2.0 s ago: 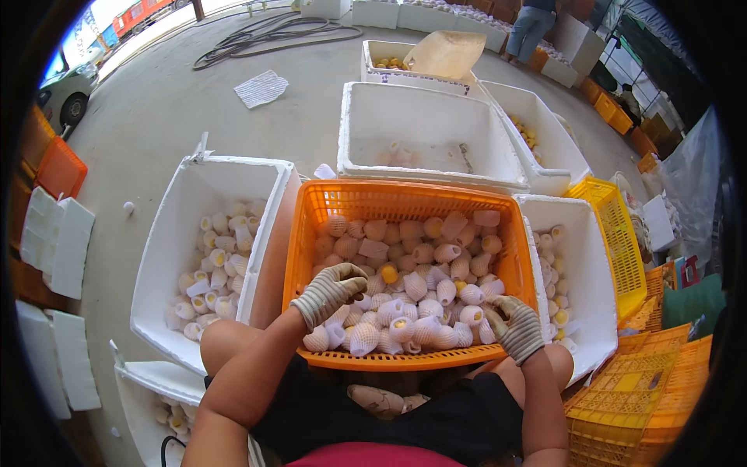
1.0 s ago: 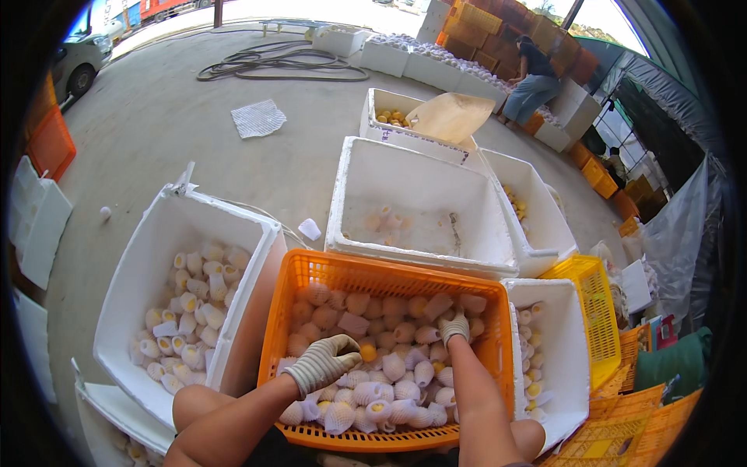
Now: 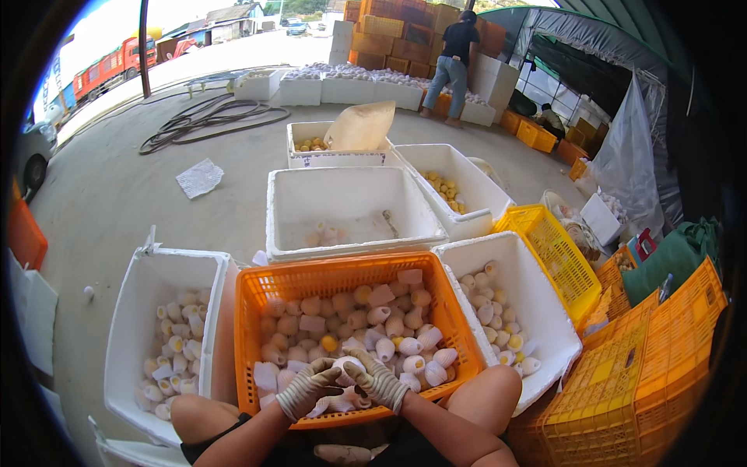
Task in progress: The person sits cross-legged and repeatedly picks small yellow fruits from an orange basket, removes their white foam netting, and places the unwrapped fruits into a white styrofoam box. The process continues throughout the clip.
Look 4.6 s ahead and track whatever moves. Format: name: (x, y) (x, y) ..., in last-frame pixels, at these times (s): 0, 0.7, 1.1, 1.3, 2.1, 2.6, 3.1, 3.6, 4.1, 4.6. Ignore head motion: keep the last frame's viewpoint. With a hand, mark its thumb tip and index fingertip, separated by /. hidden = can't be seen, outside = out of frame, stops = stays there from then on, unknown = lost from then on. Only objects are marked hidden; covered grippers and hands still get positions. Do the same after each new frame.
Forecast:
left hand: (337, 368)/(342, 366) (330, 354)/(341, 355) (329, 353)/(353, 371) (332, 355)/(355, 378) (338, 372)/(339, 358) (345, 372)/(346, 350) (337, 351)/(336, 356) (324, 350)/(332, 359) (321, 348)/(336, 353) (331, 350)/(332, 348)
right hand: (343, 368)/(345, 354) (363, 343)/(349, 353) (346, 381)/(344, 347) (343, 382)/(343, 351) (363, 359)/(365, 362) (360, 364)/(361, 362) (363, 348)/(349, 364) (348, 365)/(346, 363) (348, 375)/(347, 362) (349, 376)/(349, 366)

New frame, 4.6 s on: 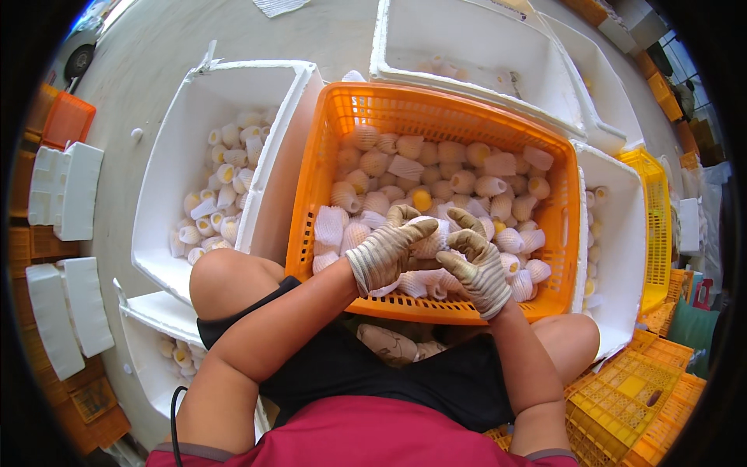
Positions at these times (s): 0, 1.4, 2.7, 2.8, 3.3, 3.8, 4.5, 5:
yellow fruit in white foam net: (427, 237) (466, 240) (227, 265) (227, 265) hidden hidden hidden hidden
bare yellow fruit: (421, 200) (421, 200) (421, 200) (421, 200) (421, 200) (422, 196) (400, 205) (361, 221)
left hand: (429, 218)/(426, 213) (452, 250)/(447, 242) (341, 134)/(336, 131) (344, 132)/(344, 133) (345, 135)/(356, 137) (352, 139)/(362, 139) (370, 141)/(363, 139) (394, 153)/(411, 161)
right hand: (440, 261)/(445, 247) (466, 249)/(451, 220) (250, 167)/(256, 156) (286, 167)/(288, 159) (486, 215)/(489, 206) (424, 205)/(429, 183) (421, 156)/(423, 156) (387, 213)/(393, 180)

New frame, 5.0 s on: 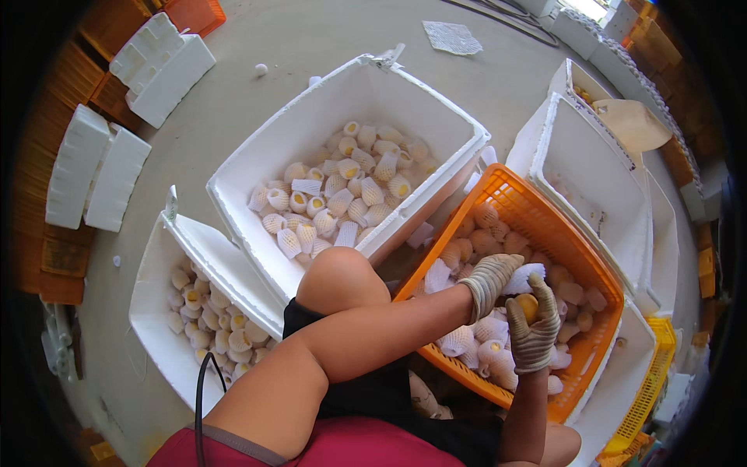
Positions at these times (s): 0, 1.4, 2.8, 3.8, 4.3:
bare yellow fruit: (525, 308) (539, 334) hidden hidden hidden
empty white foam net: (524, 278) (511, 281) (508, 270) hidden hidden
yellow fruit in white foam net: hidden hidden hidden (554, 339) (515, 338)
left hand: (523, 252)/(529, 263) (514, 255)/(514, 264) (507, 247)/(509, 253) (510, 377)/(515, 362) (526, 352)/(527, 333)
right hand: (510, 300)/(529, 280) (539, 332)/(523, 321) (537, 312)/(557, 296) (573, 337)/(551, 337) (532, 333)/(510, 330)

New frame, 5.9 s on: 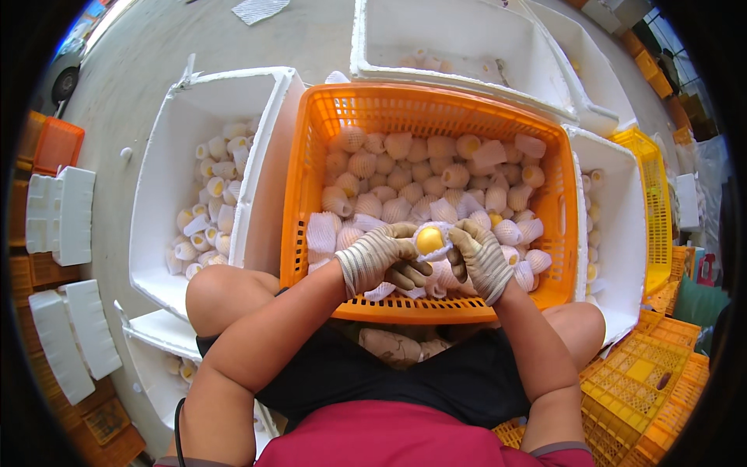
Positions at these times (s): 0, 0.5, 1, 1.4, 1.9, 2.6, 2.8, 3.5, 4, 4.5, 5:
yellow fruit in white foam net: (431, 241) (430, 230) (415, 241) (412, 236) (308, 201) hidden hidden hidden hidden hidden hidden
yellow fruit in white foam net: hidden hidden hidden hidden hidden hidden hidden hidden (460, 232) (437, 239) (436, 235)
empty white foam net: hidden hidden hidden hidden hidden hidden hidden (404, 176) (417, 290) hidden hidden
left hand: (417, 250)/(430, 238) (408, 206)/(432, 228) (404, 203)/(421, 221) (396, 199)/(413, 213) (281, 150)/(316, 173) (204, 220)/(206, 226) (178, 161)/(201, 152) (356, 150)/(353, 159) (428, 240)/(434, 255) (425, 236)/(412, 241) (408, 228)/(401, 236)
right hand: (453, 230)/(451, 238) (440, 258)/(443, 250) (438, 271)/(433, 255) (426, 258)/(420, 251) (434, 253)/(426, 230) (439, 239)/(436, 227) (421, 220)/(420, 209) (400, 178)/(395, 182) (474, 220)/(461, 213) (449, 233)/(443, 222) (456, 231)/(460, 238)

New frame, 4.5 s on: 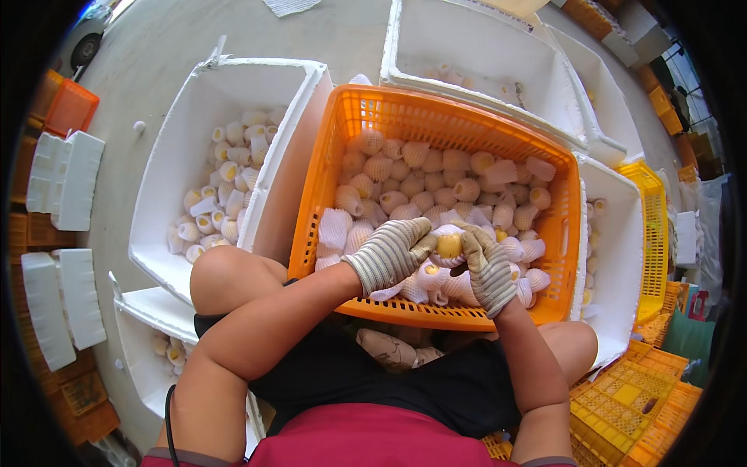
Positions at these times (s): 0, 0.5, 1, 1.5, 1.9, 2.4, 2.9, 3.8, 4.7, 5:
yellow fruit in white foam net: (448, 245) (446, 242) (440, 247) (436, 231) (435, 240) (440, 235) (473, 116) hidden hidden hidden
yellow fruit in white foam net: hidden hidden hidden hidden hidden hidden hidden (423, 156) (452, 227) (452, 225)
left hand: (438, 241)/(424, 245) (421, 232)/(413, 239) (439, 217)/(432, 235) (436, 240)/(417, 233) (422, 237)/(417, 241) (432, 232)/(425, 235) (422, 203)/(425, 213) (369, 154)/(369, 155) (432, 230)/(426, 236) (431, 229)/(425, 234)
right hand: (460, 241)/(455, 231) (466, 240)/(468, 248) (459, 259)/(462, 247) (441, 250)/(449, 239) (457, 241)/(452, 229) (451, 249)/(451, 219) (482, 104)/(464, 121) (413, 159)/(426, 143) (470, 215)/(470, 223) (472, 218)/(470, 225)

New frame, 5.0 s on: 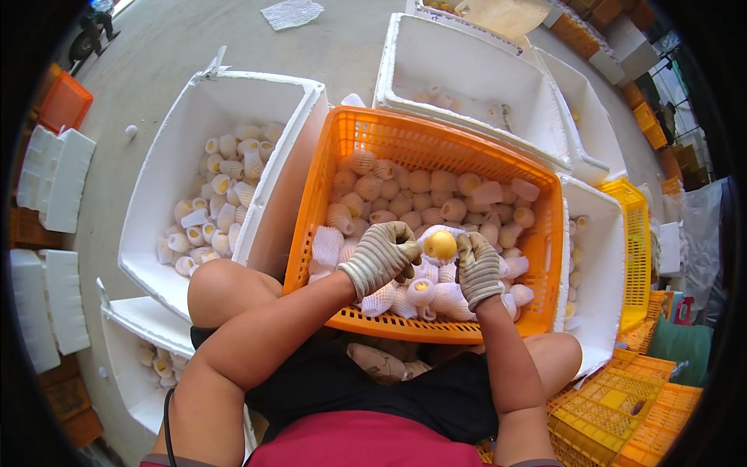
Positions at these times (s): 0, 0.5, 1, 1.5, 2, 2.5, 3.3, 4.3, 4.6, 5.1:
yellow fruit in white foam net: (440, 244) (432, 238) (431, 253) (427, 246) (416, 236) (421, 241) (429, 248) (432, 225) (429, 191) (435, 93)
left hand: (421, 248)/(415, 253) (412, 232)/(408, 238) (420, 236)/(418, 240) (425, 240)/(434, 234) (425, 253)/(418, 221) (407, 239)/(423, 224) (422, 260)/(424, 224) (422, 250)/(411, 231) (415, 234)/(407, 225) (416, 222)/(412, 214)
right hand: (458, 237)/(456, 244) (450, 246)/(451, 241) (450, 253)/(447, 241) (446, 252)/(442, 239) (432, 253)/(440, 245) (444, 237)/(442, 247) (450, 230)/(430, 237) (443, 242)/(432, 224) (439, 178)/(427, 178) (455, 89)/(451, 96)

